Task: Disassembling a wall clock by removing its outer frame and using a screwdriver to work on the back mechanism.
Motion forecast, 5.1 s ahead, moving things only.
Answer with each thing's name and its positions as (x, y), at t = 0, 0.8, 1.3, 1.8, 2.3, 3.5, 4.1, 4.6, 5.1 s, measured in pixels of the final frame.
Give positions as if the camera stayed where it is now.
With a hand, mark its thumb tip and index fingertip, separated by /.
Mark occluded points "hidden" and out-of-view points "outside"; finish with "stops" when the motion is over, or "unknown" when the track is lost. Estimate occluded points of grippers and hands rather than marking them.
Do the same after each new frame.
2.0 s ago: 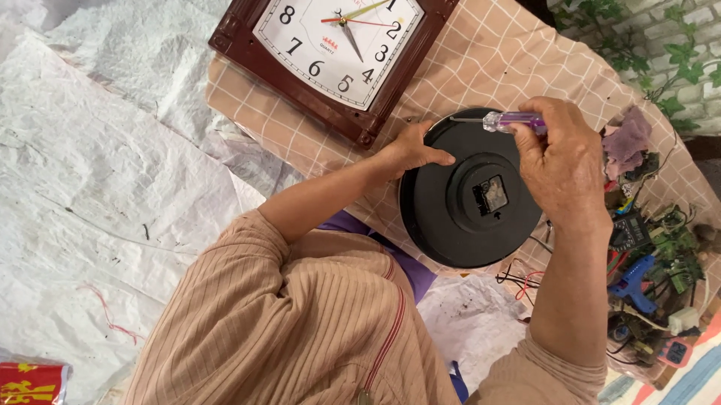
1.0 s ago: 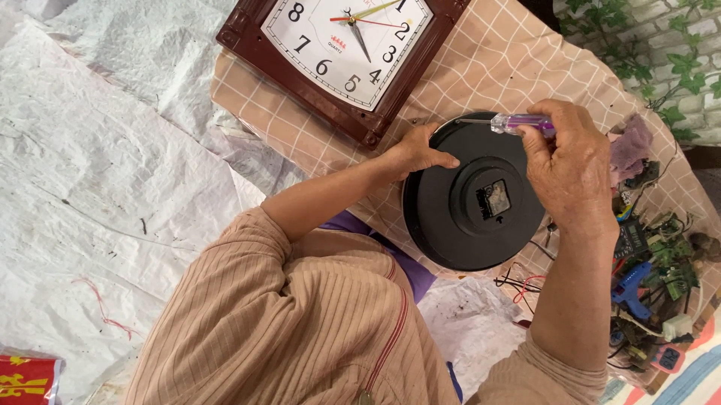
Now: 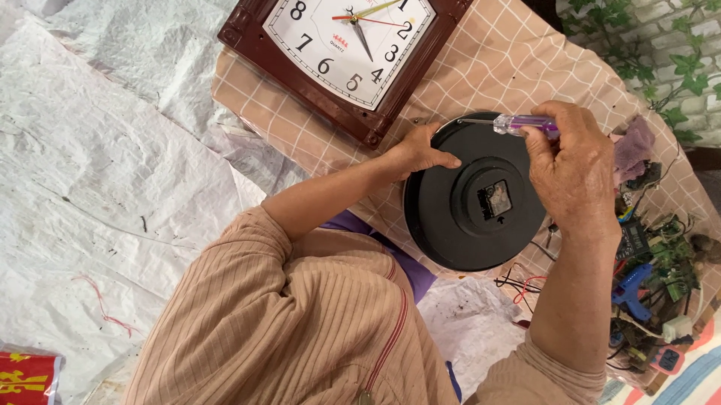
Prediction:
left hand: (459, 162)/(456, 135) (459, 161)/(445, 126) (460, 162)/(451, 130) (460, 162)/(454, 133) (459, 162)/(452, 132) (459, 162)/(439, 124) (457, 162)/(444, 126) (457, 161)/(454, 136) (458, 162)/(439, 124)
right hand: (530, 127)/(535, 112) (525, 126)/(537, 116) (529, 127)/(540, 114) (525, 123)/(539, 114) (518, 132)/(521, 124) (518, 136)/(536, 123) (514, 137)/(530, 124) (513, 116)/(531, 129) (512, 133)/(526, 121)

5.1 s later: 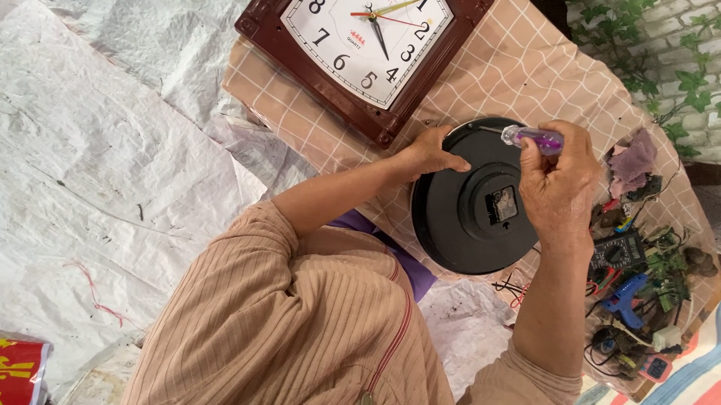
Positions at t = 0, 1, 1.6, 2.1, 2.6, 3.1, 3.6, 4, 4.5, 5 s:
purple-handled screwdriver: (524, 137) (522, 136) (522, 136) (528, 136) (528, 138) (530, 143) (525, 142) (522, 141) (570, 176) (565, 362)
right hand: (529, 140)/(543, 129) (527, 139)/(544, 127) (527, 134)/(546, 124) (540, 147)/(558, 127) (537, 138)/(559, 121) (540, 139)/(550, 135) (535, 140)/(543, 134) (526, 133)/(545, 137) (604, 180)/(603, 181) (617, 385)/(591, 361)

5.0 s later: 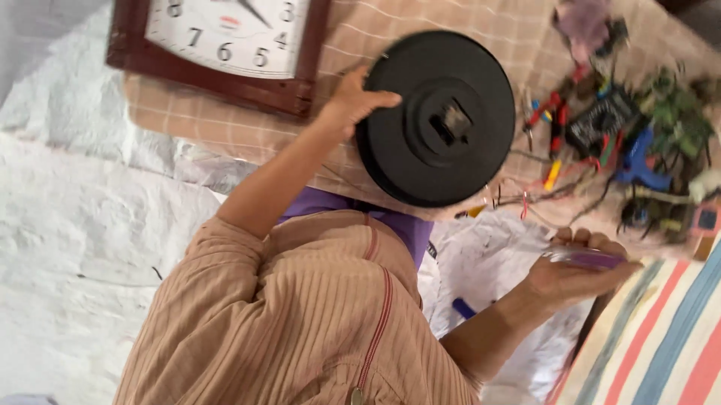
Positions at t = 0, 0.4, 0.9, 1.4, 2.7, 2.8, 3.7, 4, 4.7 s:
purple-handled screwdriver: (569, 256) (476, 239) (471, 233) (477, 225) (484, 179) (483, 180) (480, 179) (482, 180) (491, 177)
round black wall clock: (435, 118) (443, 123) (448, 127) (449, 121) (451, 77) (450, 78) (447, 77) (443, 77) (437, 86)
left hand: (400, 100)/(368, 69) (405, 104)/(391, 75) (411, 104)/(398, 78) (414, 93)/(398, 68) (405, 42)/(391, 4) (404, 43)/(390, 6) (404, 33)/outside (397, 20)/outside (368, 17)/(379, 19)
right hand: (627, 259)/(595, 246) (476, 208)/(477, 202) (480, 198)/(481, 200) (478, 195)/(486, 204) (481, 153)/(490, 160) (481, 155)/(490, 160) (483, 150)/(484, 160) (481, 149)/(484, 151) (488, 150)/(489, 149)

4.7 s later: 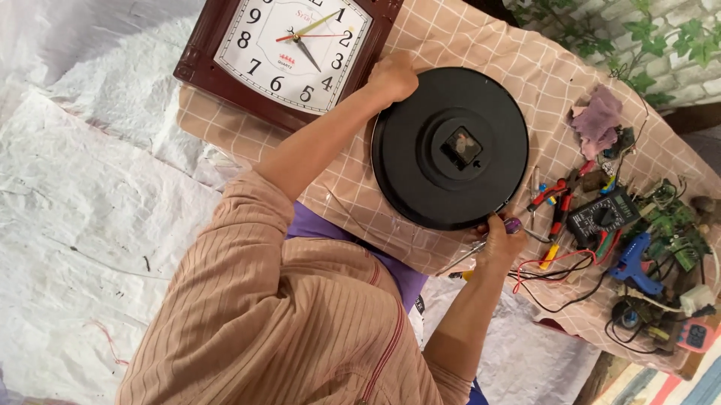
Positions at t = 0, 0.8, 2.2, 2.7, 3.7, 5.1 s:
purple-handled screwdriver: (489, 241) (504, 235) (509, 248) (457, 276) stops
round black wall clock: (451, 149) (439, 172) (439, 168) (440, 165) (442, 172) (439, 179)
left hand: (399, 79)/(408, 82) (373, 127)/(367, 145) (412, 94)/(418, 96) (413, 85)/(422, 86) (424, 208)/(434, 190) (411, 252)/(402, 252)
right hand: (490, 215)/(491, 214) (505, 211)/(516, 201) (511, 221)/(515, 215) (462, 244)/(464, 248) (461, 248)/(462, 249) (449, 245)/(468, 245)

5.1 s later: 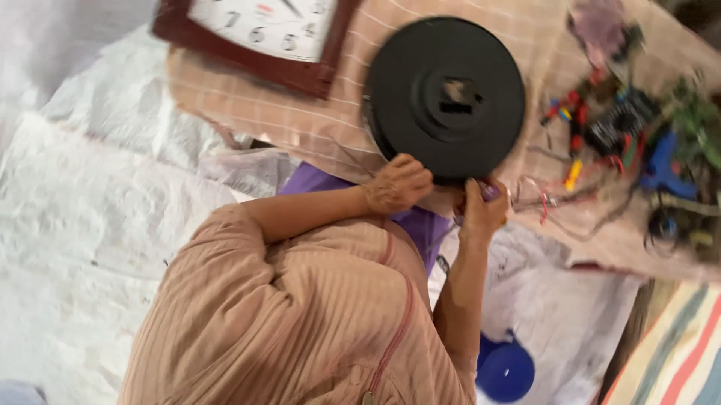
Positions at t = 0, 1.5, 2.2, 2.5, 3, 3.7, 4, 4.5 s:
purple-handled screwdriver: (480, 205) (400, 67) (398, 78) (442, 99) (412, 69) (454, 78) (496, 172) (469, 184)
round black wall clock: (444, 101) (442, 71) (443, 72) (450, 70) (440, 70) (434, 68) (440, 69) (446, 71)
left hand: (428, 168)/(419, 175) (428, 161)/(434, 159) (423, 171)/(427, 163) (431, 172)/(434, 162) (424, 178)/(432, 160) (422, 158)/(421, 161) (430, 166)/(424, 162) (436, 157)/(428, 158)
right hand: (465, 179)/(484, 176) (370, 59)/(370, 63) (363, 70)/(367, 65) (421, 82)/(419, 77) (381, 58)/(381, 55) (433, 62)/(426, 50) (473, 150)/(473, 146) (455, 161)/(456, 156)

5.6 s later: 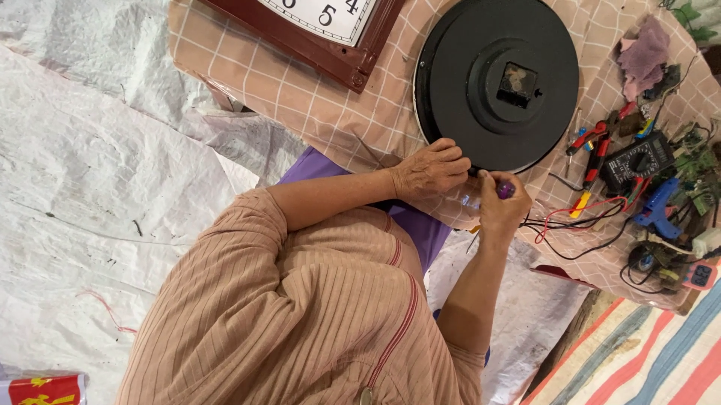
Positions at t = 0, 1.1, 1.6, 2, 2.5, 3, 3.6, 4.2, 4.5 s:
purple-handled screwdriver: (495, 209) (536, 201) (536, 201) (533, 199) (537, 193) stops
right hand: (482, 176)/(489, 177) (559, 202)/(567, 197) (559, 202)/(566, 198) (556, 200)/(563, 196) (560, 212)/(576, 179) (545, 183)/(576, 187) (571, 199)/(582, 183) (573, 194)/(581, 181) (565, 188)/(580, 199)

